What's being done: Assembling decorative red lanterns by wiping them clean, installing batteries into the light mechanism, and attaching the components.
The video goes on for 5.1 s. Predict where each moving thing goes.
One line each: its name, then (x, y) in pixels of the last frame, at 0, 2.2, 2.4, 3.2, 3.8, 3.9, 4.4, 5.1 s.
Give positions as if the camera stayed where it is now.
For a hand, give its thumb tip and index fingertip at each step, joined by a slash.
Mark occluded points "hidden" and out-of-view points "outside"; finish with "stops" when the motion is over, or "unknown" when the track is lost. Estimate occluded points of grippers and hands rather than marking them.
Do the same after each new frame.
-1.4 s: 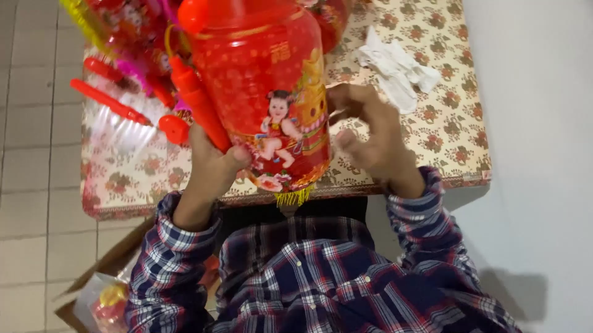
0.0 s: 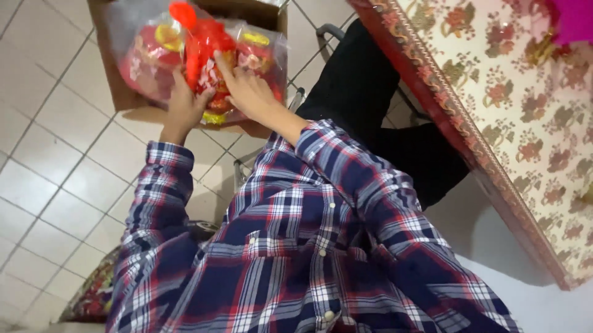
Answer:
left hand: (214, 87)/(188, 64) outside outside outside outside outside outside outside

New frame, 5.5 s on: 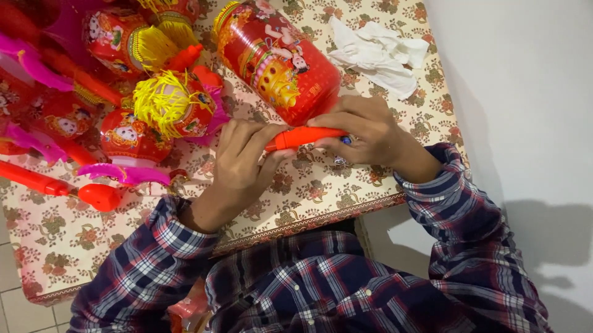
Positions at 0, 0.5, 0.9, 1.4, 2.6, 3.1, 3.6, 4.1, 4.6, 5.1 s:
red plastic lantern handle: (304, 137) (301, 136) (300, 134) (301, 137) (305, 129) (288, 161) (279, 153) (301, 157) (304, 161) (300, 162)
blue and white AA battery: (349, 154) (349, 154) (349, 154) (349, 154) (349, 154) (349, 154) (349, 154) (345, 149) (341, 161) (324, 165)
blue and white AA battery: (340, 153) (340, 153) (340, 153) (340, 153) (340, 153) (340, 153) (340, 153) (334, 148) (335, 172) (321, 178)
left hand: (292, 147)/(285, 127) (289, 146)/(281, 125) (290, 144)/(281, 124) (290, 149)/(284, 127) (272, 141)/(274, 125) (298, 171)/(297, 137) (289, 167)/(290, 136) (304, 168)/(306, 144) (308, 173)/(310, 149) (304, 176)/(310, 151)
right hand: (316, 142)/(311, 125) (316, 140)/(308, 123) (315, 139)/(309, 117) (314, 145)/(306, 119) (312, 139)/(307, 122) (300, 171)/(293, 156) (337, 184)/(335, 147) (335, 163)/(332, 154) (346, 166)/(345, 150) (330, 171)/(325, 153)

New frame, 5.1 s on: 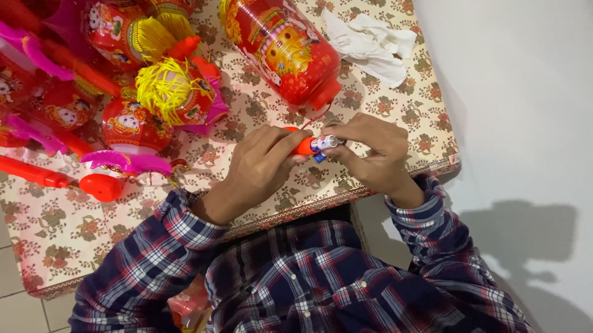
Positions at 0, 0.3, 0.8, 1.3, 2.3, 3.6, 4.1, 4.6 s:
red plastic lantern handle: (300, 143) (302, 145) (300, 146) (293, 146) (279, 122) (303, 109) (292, 93) (282, 93)
blue and white AA battery: (322, 155) (328, 147) (321, 145) (300, 144) (261, 122) hidden hidden hidden
left hand: (305, 156)/(309, 132) (305, 155)/(309, 132) (306, 159)/(309, 133) (294, 155)/(282, 121) (257, 135)/(250, 83) (268, 129)/(263, 117) (261, 122)/(253, 111) (240, 115)/(236, 102)
right hand: (330, 149)/(324, 132) (327, 151)/(325, 128) (319, 153)/(327, 148) (283, 159)/(284, 116) (295, 130)/(274, 111) (301, 112)/(303, 76) (313, 84)/(316, 67) (313, 89)/(311, 72)

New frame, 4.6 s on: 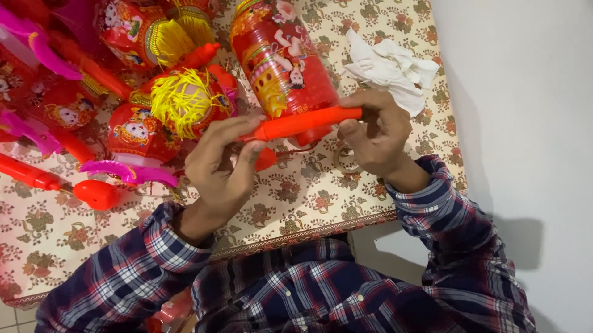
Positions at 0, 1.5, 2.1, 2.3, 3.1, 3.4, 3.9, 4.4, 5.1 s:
red cylindrical lantern: (283, 69) (283, 69) (283, 69) (311, 68) (303, 95) (302, 106) (298, 107) (306, 107) (328, 91)
red plastic lantern handle: (309, 121) (312, 141) (342, 138) (418, 84) (393, 75) (378, 81) (378, 87) (375, 88) (426, 139)
left hand: (261, 138)/(258, 124) (288, 152)/(291, 140) (337, 173)/(341, 125) (268, 115)/(319, 73) (257, 94)/(249, 29) (267, 97)/(256, 42) (262, 91)/(251, 44) (278, 107)/(258, 44) (312, 139)/(341, 122)
right hand: (343, 122)/(341, 102) (335, 149)/(317, 128) (369, 128)/(353, 134) (424, 82)/(399, 100) (397, 81)/(380, 63) (374, 100)/(369, 75) (382, 112)/(368, 92) (376, 94)/(370, 84) (435, 127)/(405, 143)

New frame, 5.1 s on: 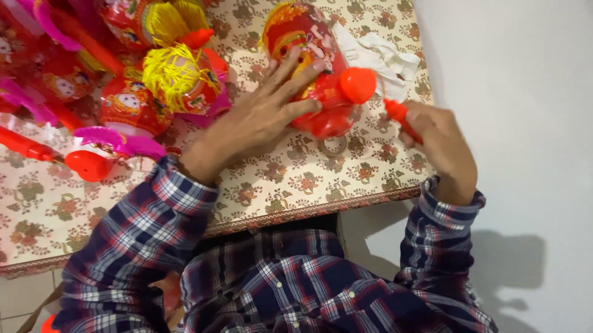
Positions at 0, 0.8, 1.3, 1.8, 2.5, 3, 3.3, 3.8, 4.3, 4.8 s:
red plastic lantern handle: (403, 118) (340, 142) (319, 139) (318, 135) (312, 131) (315, 134) (310, 133) (312, 134) (322, 130) (353, 137)
blue and white AA battery: hidden hidden hidden hidden hidden hidden hidden hidden (313, 126) (341, 136)
left hand: (297, 119)/(322, 99) (338, 175)/(338, 122) (321, 148)/(296, 125) (297, 118)/(295, 119) (303, 130)/(289, 119) (305, 129)/(293, 120) (306, 130)/(304, 111) (309, 137)/(296, 119) (300, 132)/(291, 114) (299, 134)/(290, 118)
right hand: (410, 105)/(385, 124) (353, 140)/(344, 155) (314, 148)/(323, 131) (327, 134)/(312, 130) (315, 141)/(322, 118) (308, 145)/(311, 121) (319, 142)/(308, 121) (309, 146)/(309, 118) (322, 138)/(312, 118) (344, 140)/(340, 130)

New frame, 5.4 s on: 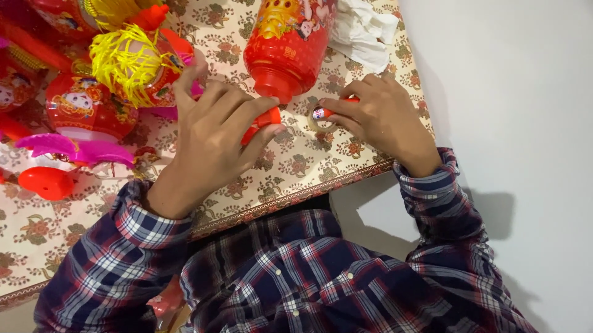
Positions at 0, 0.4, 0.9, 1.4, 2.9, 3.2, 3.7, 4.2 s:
red plastic lantern handle: (338, 107) (354, 99) (361, 93) (396, 59) (301, 124) (306, 127) (313, 106) (314, 105)
left hand: (286, 124)/(272, 104) (286, 124)/(271, 105) (286, 127)/(272, 105) (287, 126)/(274, 104) (279, 127)/(275, 115) (284, 132)/(282, 122) (279, 122)/(265, 113) (272, 118)/(263, 106)
right hand: (329, 119)/(326, 104) (349, 99)/(349, 92) (332, 117)/(327, 112) (360, 86)/(349, 77) (291, 154)/(302, 106) (313, 115)/(301, 88) (346, 104)/(336, 69) (346, 103)/(339, 92)

